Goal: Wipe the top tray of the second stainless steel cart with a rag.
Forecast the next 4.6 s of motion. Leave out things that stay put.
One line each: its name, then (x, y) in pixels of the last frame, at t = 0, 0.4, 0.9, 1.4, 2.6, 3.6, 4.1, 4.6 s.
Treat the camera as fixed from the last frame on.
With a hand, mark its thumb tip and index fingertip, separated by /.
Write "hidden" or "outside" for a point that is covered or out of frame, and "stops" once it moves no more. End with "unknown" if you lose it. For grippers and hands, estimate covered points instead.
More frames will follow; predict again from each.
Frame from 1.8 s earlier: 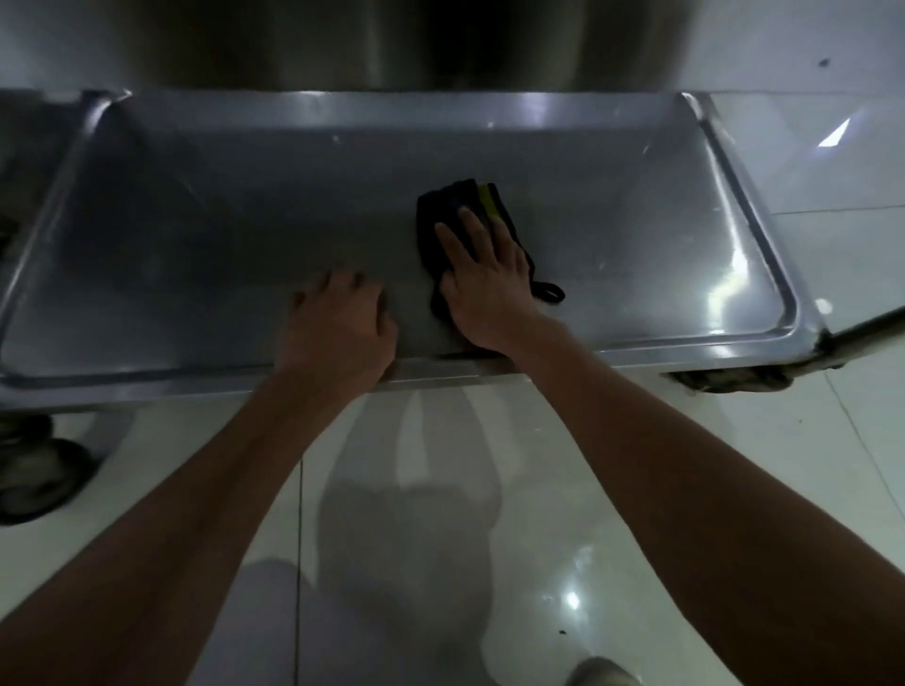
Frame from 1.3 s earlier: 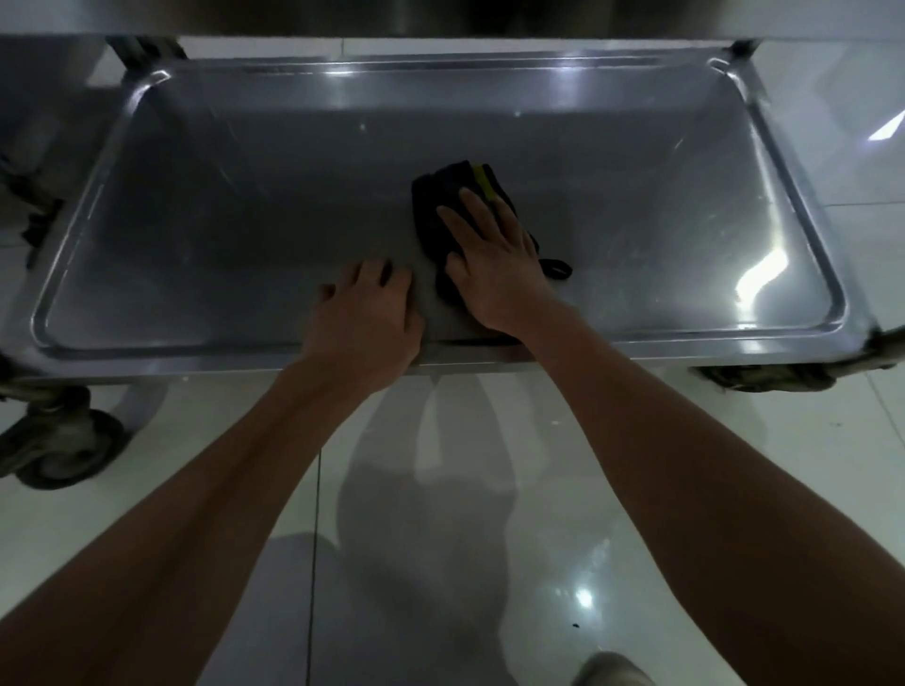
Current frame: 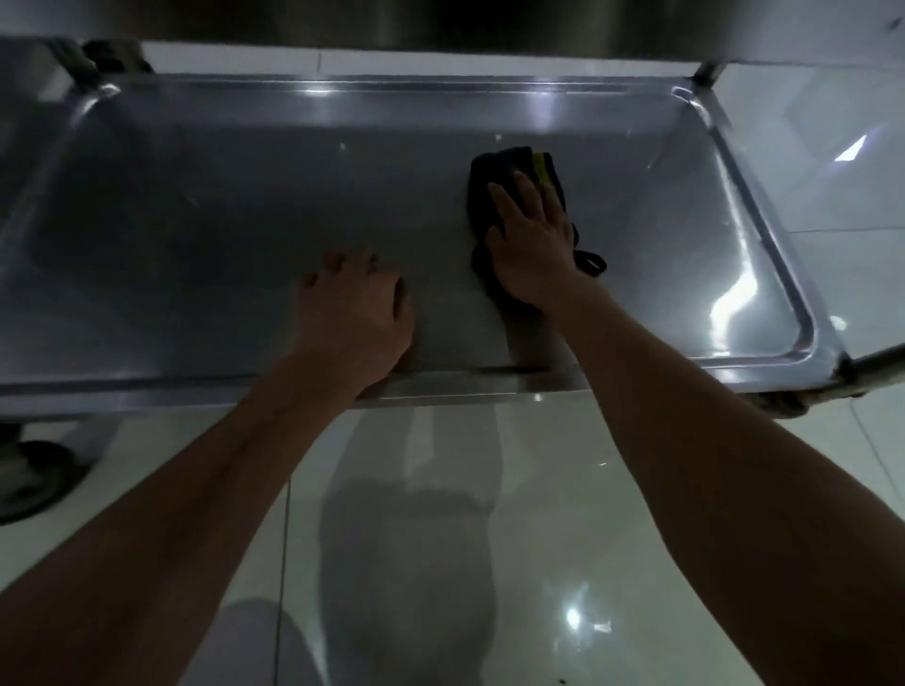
dark gray rag with yellow stripe: (519, 219) (353, 227) (553, 241) (746, 295) (406, 375) hidden hidden hidden
left hand: (403, 293)/(385, 287) (318, 321)/(310, 306) (473, 317)/(461, 301) (590, 353)/(574, 342) (265, 493)/(283, 452) unknown
right hand: (493, 225)/(496, 183) (334, 245)/(326, 204) (537, 244)/(539, 203) (734, 305)/(732, 265) (413, 436)/(393, 380) unknown

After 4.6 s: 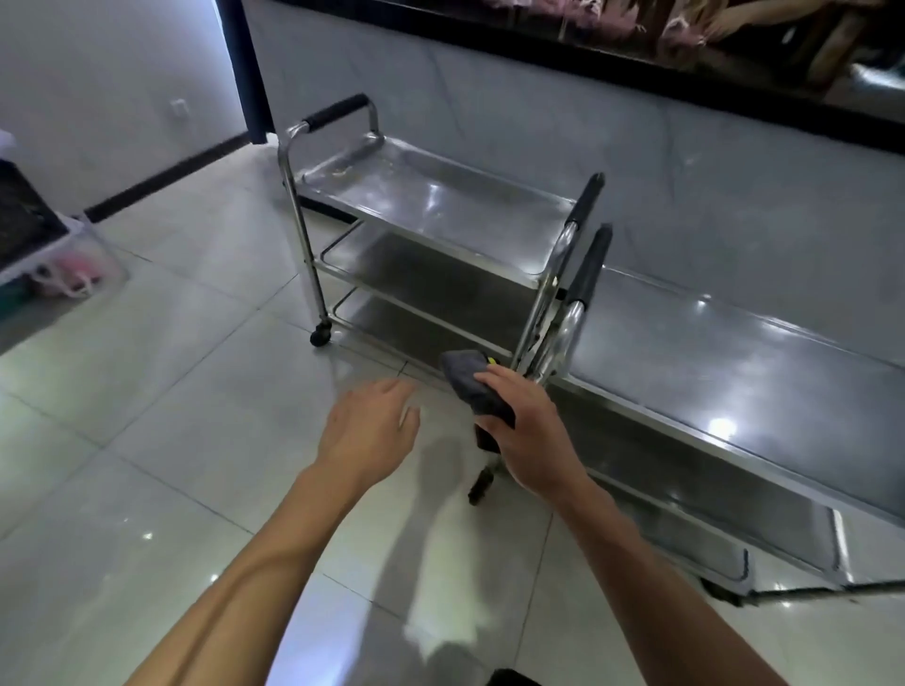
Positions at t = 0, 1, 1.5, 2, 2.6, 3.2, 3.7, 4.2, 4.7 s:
dark gray rag with yellow stripe: (481, 392) (481, 248) (494, 228) (519, 218) (527, 194) (564, 201) (565, 208) (551, 204) (517, 192)
left hand: (413, 404)/(415, 381) (437, 257)/(440, 246) (446, 226)/(452, 223) (476, 209)/(483, 210) (482, 182)/(488, 184) (516, 179)/(521, 182) (510, 181)/(511, 179) (507, 182)/(509, 180) (481, 174)/(483, 175)
right hand: (482, 420)/(477, 374) (474, 255)/(479, 238) (488, 232)/(495, 223) (513, 222)/(522, 213) (523, 197)/(533, 191) (559, 196)/(567, 197) (558, 206)/(567, 204) (543, 203)/(551, 199) (508, 192)/(516, 188)

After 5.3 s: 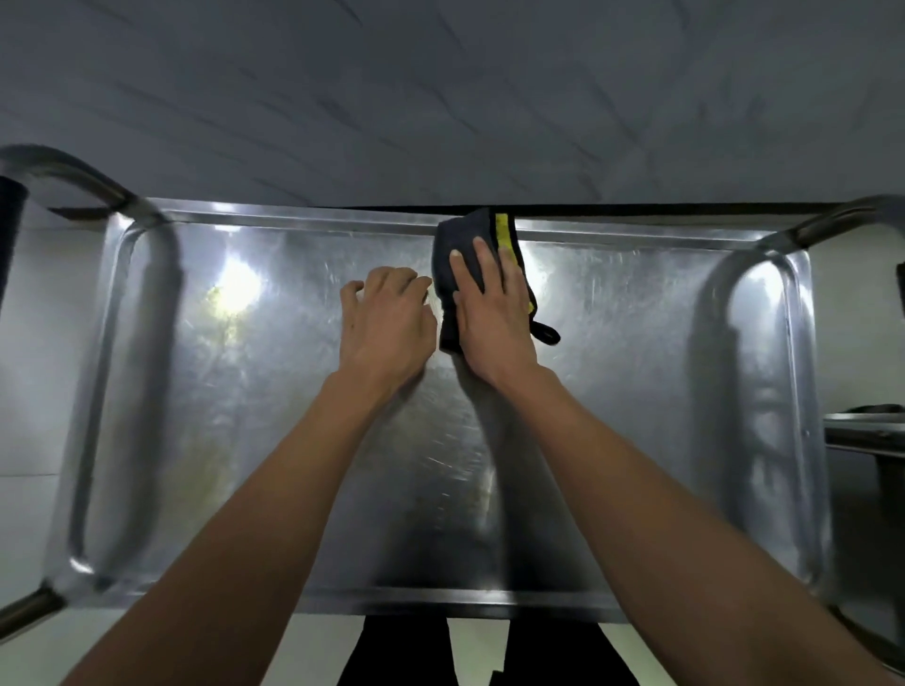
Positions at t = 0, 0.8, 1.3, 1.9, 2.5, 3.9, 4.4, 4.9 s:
dark gray rag with yellow stripe: (481, 279) (733, 332) (750, 350) (574, 360) (517, 377) (618, 460) (467, 435) (564, 468)
left hand: (420, 306)/(421, 287) (639, 351)/(633, 341) (621, 369)/(614, 354) (462, 396)/(460, 378) (452, 402)/(450, 390) (497, 483)/(494, 453) (398, 475)/(399, 446) (483, 486)/(483, 457)
right hand: (462, 295)/(462, 255) (721, 341)/(730, 300) (727, 366)/(743, 321) (555, 380)/(565, 334) (506, 400)/(506, 351) (584, 488)/(609, 431) (454, 461)/(447, 410) (550, 487)/(554, 439)

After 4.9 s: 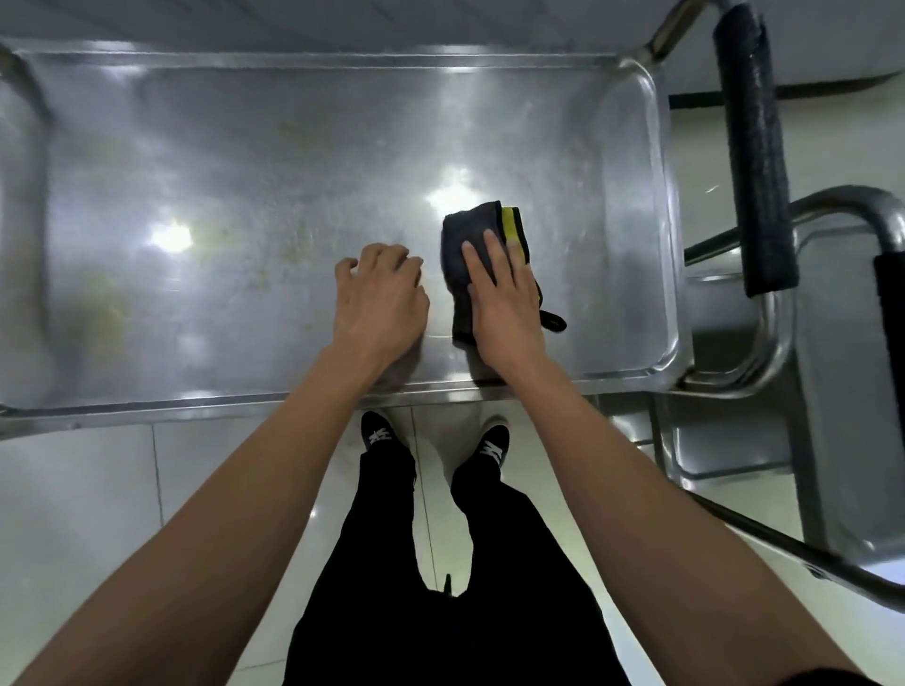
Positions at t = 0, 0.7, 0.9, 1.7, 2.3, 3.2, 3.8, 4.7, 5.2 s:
dark gray rag with yellow stripe: (486, 272) (654, 325) (626, 335) (389, 343) (613, 357) (527, 359) (390, 325) (320, 140) (289, 98)
left hand: (410, 287)/(410, 268) (530, 336)/(523, 319) (509, 346)/(503, 321) (321, 402)/(322, 385) (480, 410)/(480, 398) (442, 442)/(444, 400) (278, 366)/(279, 323) (214, 168)/(212, 135) (102, 125)/(96, 98)
right hand: (477, 294)/(474, 244) (637, 335)/(646, 296) (607, 352)/(622, 308) (387, 373)/(369, 326) (603, 367)/(608, 328) (513, 377)/(518, 335) (380, 332)/(373, 289) (305, 144)/(306, 107) (275, 109)/(274, 65)

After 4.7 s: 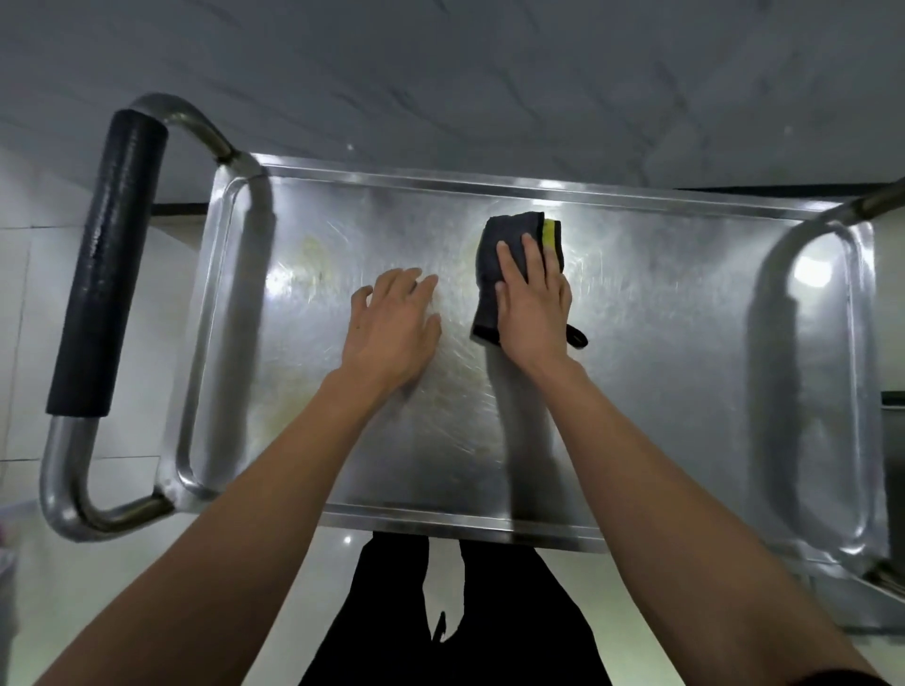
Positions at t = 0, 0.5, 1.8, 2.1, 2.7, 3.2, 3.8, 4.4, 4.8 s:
dark gray rag with yellow stripe: (519, 279) (494, 238) (473, 229) (469, 230) (320, 208) (264, 220) (437, 256) (482, 268) (334, 270)
left hand: (431, 310)/(428, 273) (334, 261)/(327, 232) (282, 222)/(275, 200) (284, 218)/(276, 209) (226, 232)/(231, 227) (210, 257)/(202, 232) (352, 273)/(354, 242) (336, 300)/(333, 271) (228, 322)/(219, 290)
right hand: (506, 283)/(509, 246) (480, 247)/(484, 207) (461, 250)/(465, 207) (456, 246)/(459, 204) (316, 231)/(297, 186) (271, 245)/(239, 204) (430, 271)/(425, 231) (470, 287)/(468, 239) (330, 298)/(308, 245)

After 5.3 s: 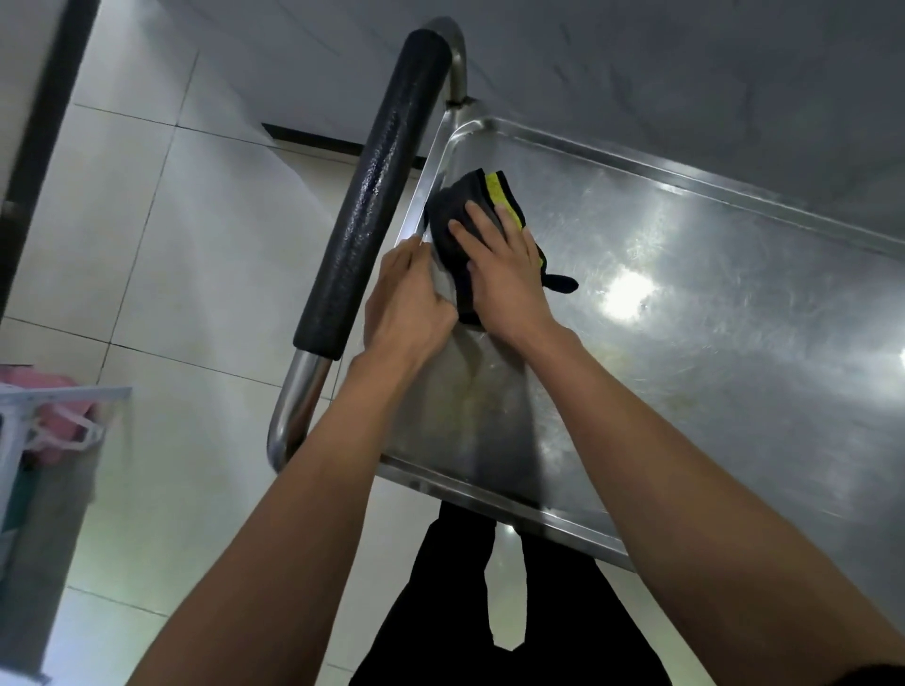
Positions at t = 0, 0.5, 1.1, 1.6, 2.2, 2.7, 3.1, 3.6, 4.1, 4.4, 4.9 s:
dark gray rag with yellow stripe: (478, 245) (631, 318) (754, 378) (573, 321) (429, 273) (552, 338) (720, 418) (639, 405) (463, 330) (397, 320) (489, 368)
left hand: (434, 292)/(438, 265) (564, 322)/(564, 282) (594, 362)/(591, 321) (441, 334)/(435, 305) (395, 310)/(400, 286) (488, 338)/(483, 303) (621, 413)/(615, 383) (478, 373)/(464, 332) (365, 342)/(369, 306) (347, 323)/(358, 301) (418, 342)/(410, 322)
right hand: (478, 267)/(456, 222) (624, 336)/(620, 288) (732, 393)/(747, 343) (558, 348)/(558, 287) (424, 300)/(404, 256) (547, 366)/(534, 314) (707, 434)/(710, 384) (617, 436)/(625, 373) (457, 361)/(443, 301) (389, 349)/(373, 299) (486, 394)/(470, 347)

